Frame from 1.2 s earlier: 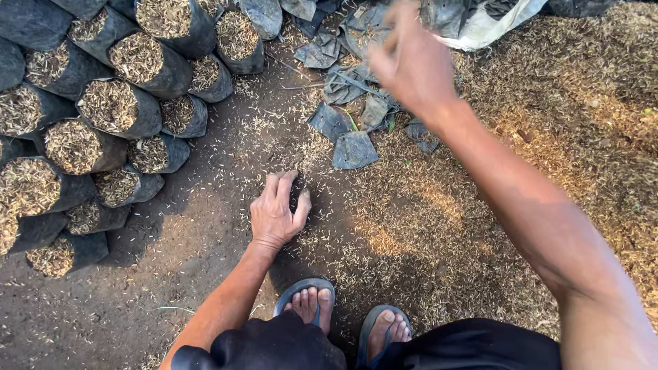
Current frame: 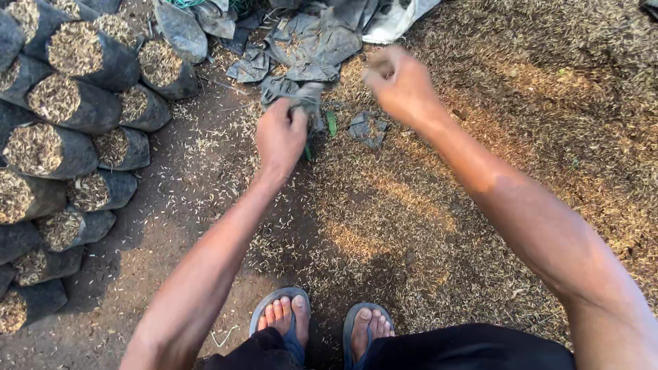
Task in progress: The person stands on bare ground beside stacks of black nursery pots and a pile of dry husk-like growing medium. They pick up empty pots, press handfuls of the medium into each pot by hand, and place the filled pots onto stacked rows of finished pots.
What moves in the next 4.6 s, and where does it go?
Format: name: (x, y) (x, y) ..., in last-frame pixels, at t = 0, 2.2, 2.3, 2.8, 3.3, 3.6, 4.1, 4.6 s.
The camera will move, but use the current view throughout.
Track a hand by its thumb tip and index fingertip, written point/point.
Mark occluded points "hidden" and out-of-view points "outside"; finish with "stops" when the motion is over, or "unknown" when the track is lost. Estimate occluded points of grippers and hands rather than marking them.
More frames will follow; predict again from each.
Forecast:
black plastic nursery bag: (305, 105) (301, 166) (304, 171) (302, 177) (324, 177) (379, 203) (378, 207) (360, 212)
left hand: (303, 104)/(300, 98) (278, 174)/(291, 165) (282, 175)/(293, 165) (278, 179)/(290, 170) (299, 180)/(311, 160) (356, 195)/(372, 184) (377, 217)/(362, 213) (350, 209)/(336, 211)
right hand: (362, 70)/(373, 64) (617, 33)/(619, 41) (498, 36)/(502, 35) (367, 92)/(370, 97) unknown

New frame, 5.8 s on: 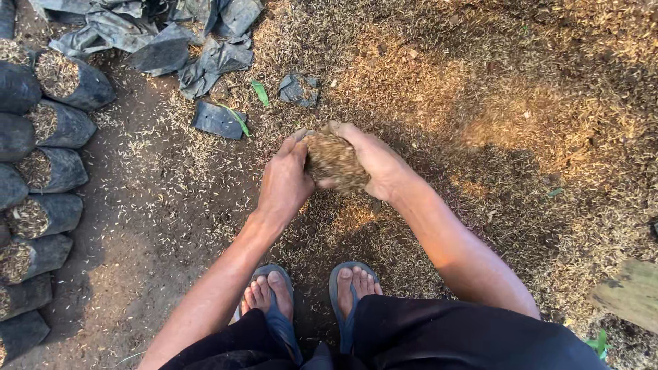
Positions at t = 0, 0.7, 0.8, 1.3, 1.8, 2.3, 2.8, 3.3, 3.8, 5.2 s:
black plastic nursery bag: (327, 162) (277, 128) (285, 132) (319, 157) (325, 157) (325, 163) (318, 155) (321, 153) (306, 158) (318, 157)
left hand: (302, 170)/(306, 140) (267, 150)/(269, 113) (272, 153)/(276, 116) (306, 170)/(311, 140) (304, 151)/(313, 134) (308, 166)/(317, 128) (306, 160)/(312, 128) (318, 148)/(308, 133) (306, 158)/(300, 148) (306, 154)/(301, 141)
right hand: (340, 122)/(322, 136) (281, 243)/(265, 223) (295, 209)/(283, 193) (400, 103)/(405, 104) (348, 126)/(340, 127) (343, 132)/(329, 135) (335, 171)/(322, 164) (334, 160)/(341, 166) (320, 153)/(319, 144) (355, 172)/(370, 150)

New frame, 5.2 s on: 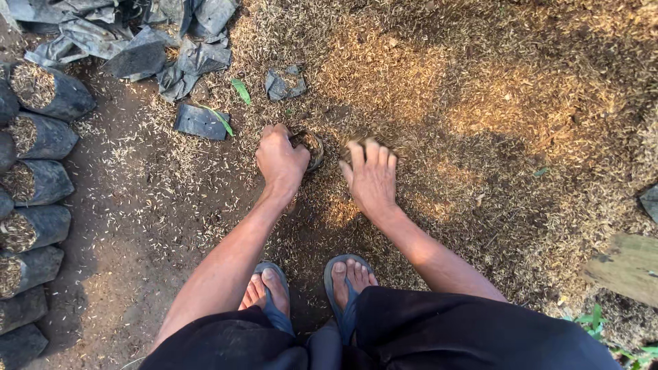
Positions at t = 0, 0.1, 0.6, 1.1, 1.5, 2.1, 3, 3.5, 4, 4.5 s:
black plastic nursery bag: (306, 151) (306, 150) (308, 154) (308, 155) (309, 154) (315, 152) (316, 132) (309, 139) (304, 133) (314, 137)
left hand: (293, 149)/(288, 137) (297, 147)/(283, 134) (310, 156)/(310, 141) (294, 151)/(287, 138) (307, 151)/(302, 120) (303, 142)/(299, 129) (306, 120)/(305, 117) (300, 145)/(294, 146) (300, 140)/(295, 145) (321, 139)/(288, 125)
right hand: (344, 164)/(358, 141) (348, 171)/(353, 147) (404, 95)/(418, 94) (392, 121)/(411, 94) (428, 86)/(445, 70) (425, 142)/(434, 124) (348, 83)/(335, 101) (317, 143)/(315, 141) (313, 139)/(311, 138) (378, 143)/(398, 110)

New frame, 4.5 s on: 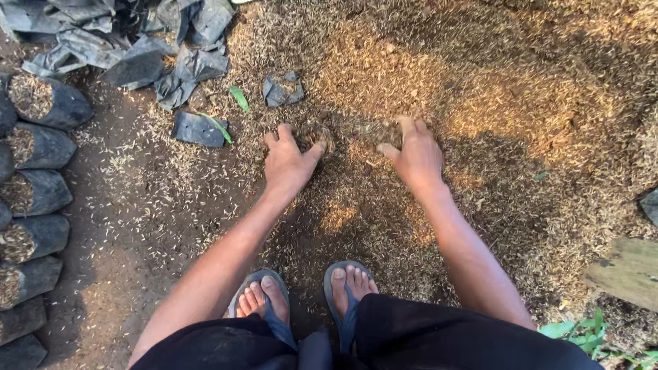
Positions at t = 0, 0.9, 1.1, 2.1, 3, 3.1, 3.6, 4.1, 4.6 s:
left hand: (321, 145)/(288, 131) (306, 146)/(288, 127) (295, 141)/(287, 118) (306, 155)/(305, 144) (289, 152)/(289, 137) (285, 149)/(284, 132) (311, 132)/(308, 116) (301, 115)/(302, 120) (285, 126)/(291, 137)
right hand: (379, 148)/(399, 115) (368, 142)/(368, 130) (326, 139)/(324, 121) (320, 149)/(316, 144) (328, 129)/(325, 115) (314, 146)/(317, 123) (428, 141)/(441, 122) (344, 132)/(340, 117) (342, 142)/(351, 115)

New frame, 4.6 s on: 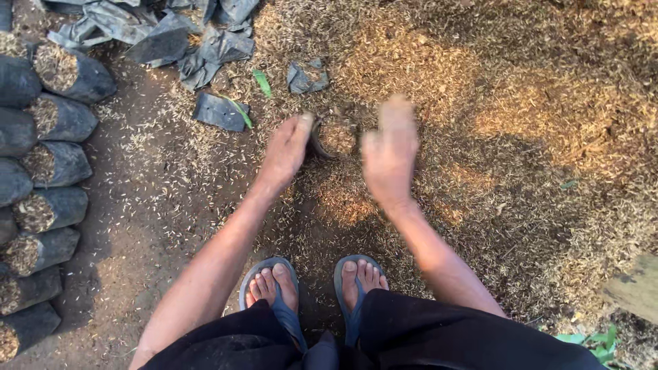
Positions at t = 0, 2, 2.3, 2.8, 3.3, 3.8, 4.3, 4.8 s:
black plastic nursery bag: (334, 138) outside outside stops
black plastic nursery bag: hidden outside outside outside outside (310, 89) hidden hidden
left hand: (310, 116)/(314, 127) outside outside outside outside (267, 71)/(270, 88) outside outside

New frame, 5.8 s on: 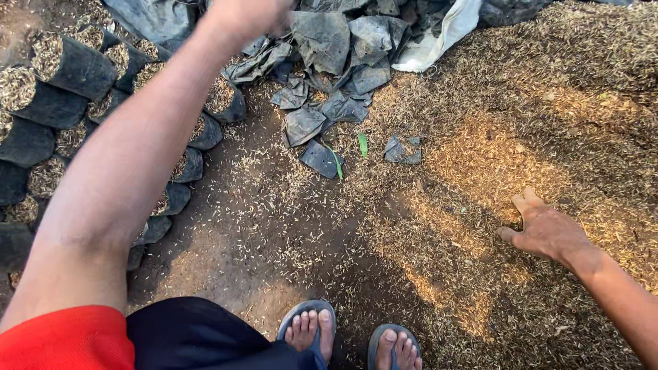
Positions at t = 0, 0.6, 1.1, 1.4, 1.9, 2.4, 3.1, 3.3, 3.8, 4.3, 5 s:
black plastic nursery bag: (303, 125) (303, 125) (324, 119) (384, 165) (455, 154) (433, 170) (443, 183) (435, 184) (434, 185) (440, 199) (445, 166)
right hand: (499, 228)/(517, 195) (500, 231)/(516, 197) (484, 201)/(494, 182) (405, 195)/(406, 168) (485, 183)/(486, 180) (460, 223)/(460, 213) (480, 200)/(479, 200) (465, 200)/(468, 201) (465, 207)/(472, 201) (475, 216)/(503, 185) (498, 177)/(486, 177)

